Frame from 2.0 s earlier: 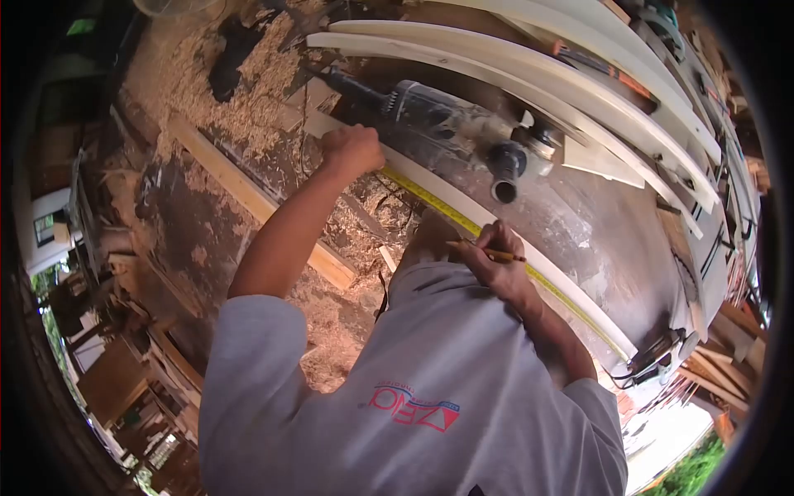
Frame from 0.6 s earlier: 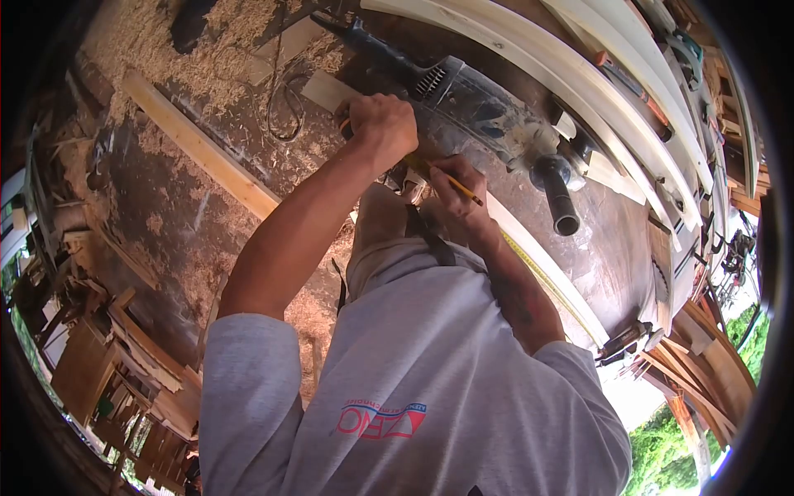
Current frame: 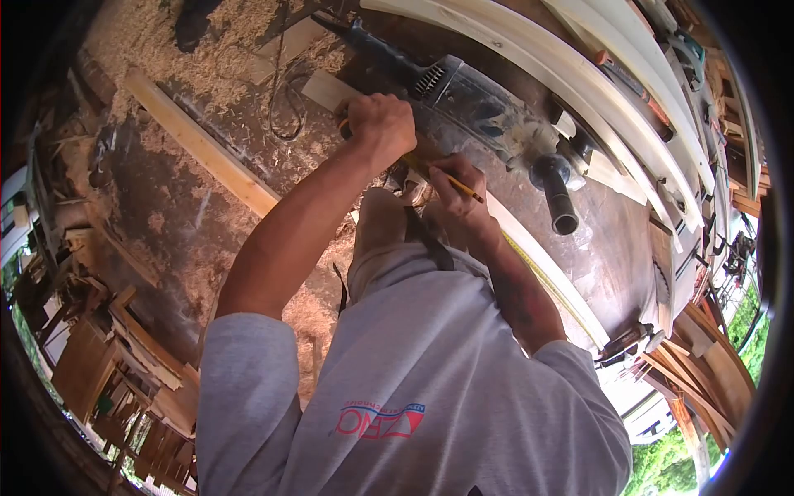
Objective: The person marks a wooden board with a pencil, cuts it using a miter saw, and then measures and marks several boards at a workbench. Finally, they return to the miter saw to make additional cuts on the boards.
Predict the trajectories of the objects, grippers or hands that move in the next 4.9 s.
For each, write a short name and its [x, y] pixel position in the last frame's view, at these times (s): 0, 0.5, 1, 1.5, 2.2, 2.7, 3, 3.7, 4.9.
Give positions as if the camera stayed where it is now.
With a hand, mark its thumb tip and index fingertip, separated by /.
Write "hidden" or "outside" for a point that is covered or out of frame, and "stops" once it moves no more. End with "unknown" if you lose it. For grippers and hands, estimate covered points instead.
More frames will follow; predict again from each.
yellow pencil: [462, 187] [533, 275] [590, 337] [612, 364] [612, 355] [611, 352] [609, 352] [609, 353] [603, 353]
yellow tape measure: [351, 128] [395, 144] [354, 122] [357, 123] [340, 120] [340, 122] [342, 123] [326, 118] [397, 209]
left hand: [395, 129]/[388, 122] [409, 142]/[391, 120] [363, 117]/[350, 109] [365, 123]/[364, 105] [353, 117]/[341, 101] [345, 111]/[345, 96] [345, 112]/[345, 100] [329, 100]/[330, 90] [422, 219]/[403, 205]
right hand: [435, 169]/[436, 164] [521, 259]/[520, 248] [608, 359]/[608, 356] [615, 356]/[612, 350] [612, 349]/[609, 347] [609, 347]/[607, 346] [608, 347]/[606, 346] [607, 348]/[605, 347] [600, 346]/[598, 343]

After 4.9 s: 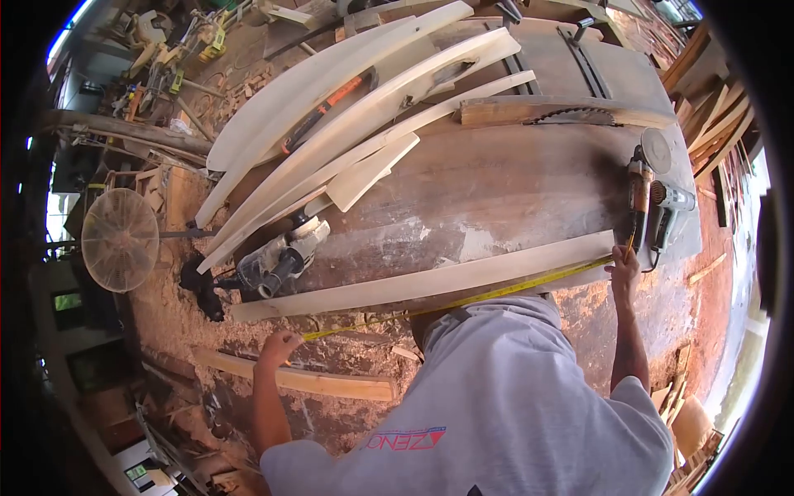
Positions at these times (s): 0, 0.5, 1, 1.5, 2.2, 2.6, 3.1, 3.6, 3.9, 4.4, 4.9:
yellow pencil: [629, 244] [581, 206] [509, 250] [473, 183] [529, 240] [532, 271] [445, 118] [535, 227] [532, 239] [535, 243] [491, 241]
yellow tape measure: [293, 341] [388, 357] [500, 243] [470, 180] [491, 149] stops
pale curved wooden board: [366, 109] [366, 109] [366, 109] [366, 109] [345, 124] [306, 127] [299, 203] [363, 317] [426, 284] [427, 261] [367, 268]
left hand: [301, 337]/[294, 337] [406, 344]/[406, 337] [506, 219]/[484, 197] [392, 297]/[426, 290] [277, 187]/[269, 171] [242, 162]/[257, 182] [220, 271]/[235, 296] [307, 370]/[297, 331] [330, 331]/[324, 309] [316, 300]/[312, 295] [322, 292]/[314, 280]
right hand: [615, 245]/[613, 245] [567, 206]/[564, 198] [489, 264]/[503, 220] [452, 184]/[462, 173] [521, 232]/[533, 224] [524, 262]/[526, 260] [428, 110]/[411, 125] [513, 209]/[498, 212] [513, 234]/[508, 250] [520, 241]/[525, 259] [492, 251]/[486, 221]

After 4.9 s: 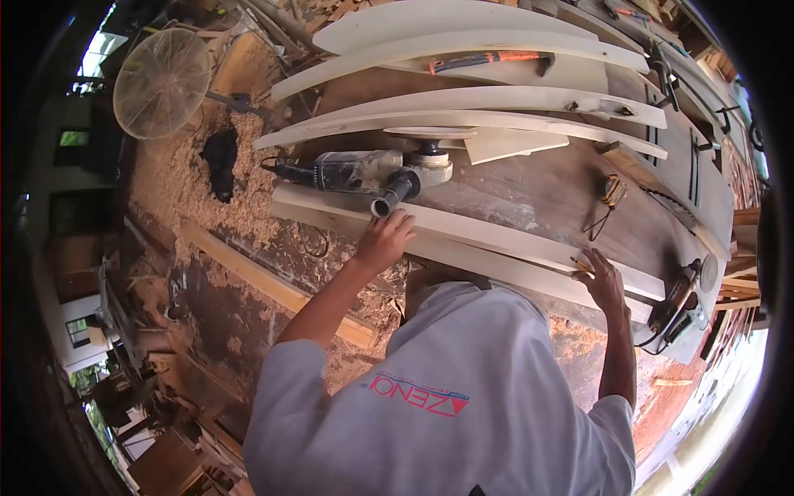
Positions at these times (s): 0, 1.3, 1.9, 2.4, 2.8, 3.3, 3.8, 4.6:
yellow pencil: [581, 265] [554, 311] [580, 278] [577, 273] [577, 276] [567, 299] [508, 287] [205, 235]
pale curved wooden board: [465, 258] [482, 283] [507, 247] [506, 247] [501, 254] [484, 291] [484, 276] [262, 184]
pale curved wooden board: [471, 231] [537, 254] [535, 258] [534, 260] [506, 256] [496, 304] [473, 302] [198, 227]
left hand: [411, 231]/[411, 215] [442, 288]/[448, 262] [467, 245]/[479, 224] [465, 244]/[476, 225] [462, 247]/[469, 226] [443, 305]/[445, 288] [414, 340]/[402, 312] [247, 337]/[246, 314]
right hand: [577, 274]/[585, 247] [561, 315]/[569, 288] [599, 280]/[601, 264] [596, 277]/[599, 267] [592, 279]/[594, 264] [583, 290]/[581, 278] [533, 264]/[526, 250] [200, 246]/[204, 242]

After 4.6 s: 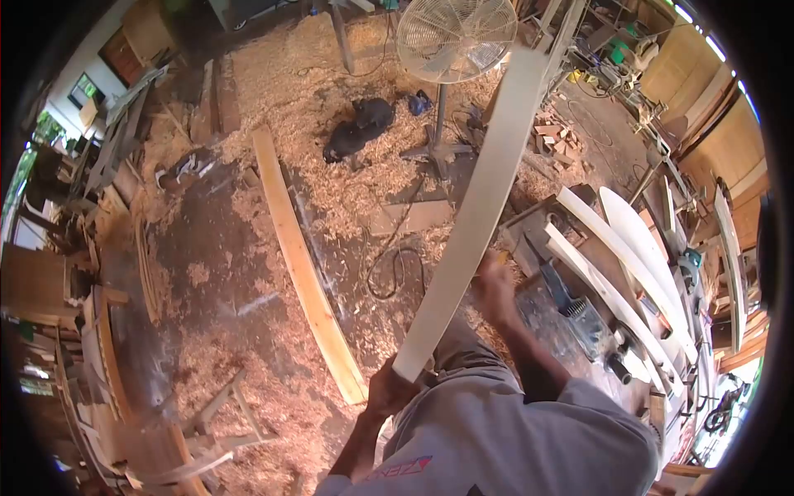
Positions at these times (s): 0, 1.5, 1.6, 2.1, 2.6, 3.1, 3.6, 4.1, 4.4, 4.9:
yellow pencil: [499, 259] [310, 56] [314, 52] [335, 27] [332, 3] outside outside outside outside [525, 6]
pale curved wooden board: [474, 229] [320, 56] [326, 52] [348, 34] [345, 9] outside outside outside outside [538, 15]
pale curved wooden board: [479, 232] [324, 59] [329, 55] [350, 36] [340, 11] outside outside outside outside [531, 13]
left hand: [419, 389]/[412, 354] [270, 115]/[270, 116] [272, 110]/[272, 109] [292, 62]/[297, 77] [308, 30]/[313, 28] [340, 4]/[350, 2] outside outside outside [527, 9]/[535, 14]
right hand: [479, 260]/[467, 252] [298, 55]/[303, 60] [302, 51]/[306, 56] [326, 27]/[329, 31] [331, 8]/[334, 10] outside outside outside outside [536, 14]/[539, 24]

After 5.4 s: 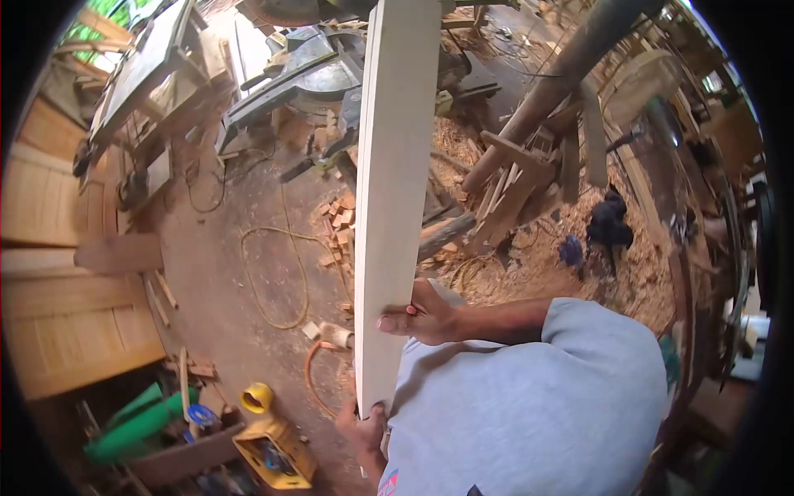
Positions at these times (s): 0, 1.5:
pale curved wooden board: [395, 211] [211, 135]
pale curved wooden board: [366, 211] [216, 127]
left hand: [379, 398]/[362, 394] [168, 139]/[170, 126]
right hand: [374, 322]/[381, 313] [221, 119]/[219, 135]

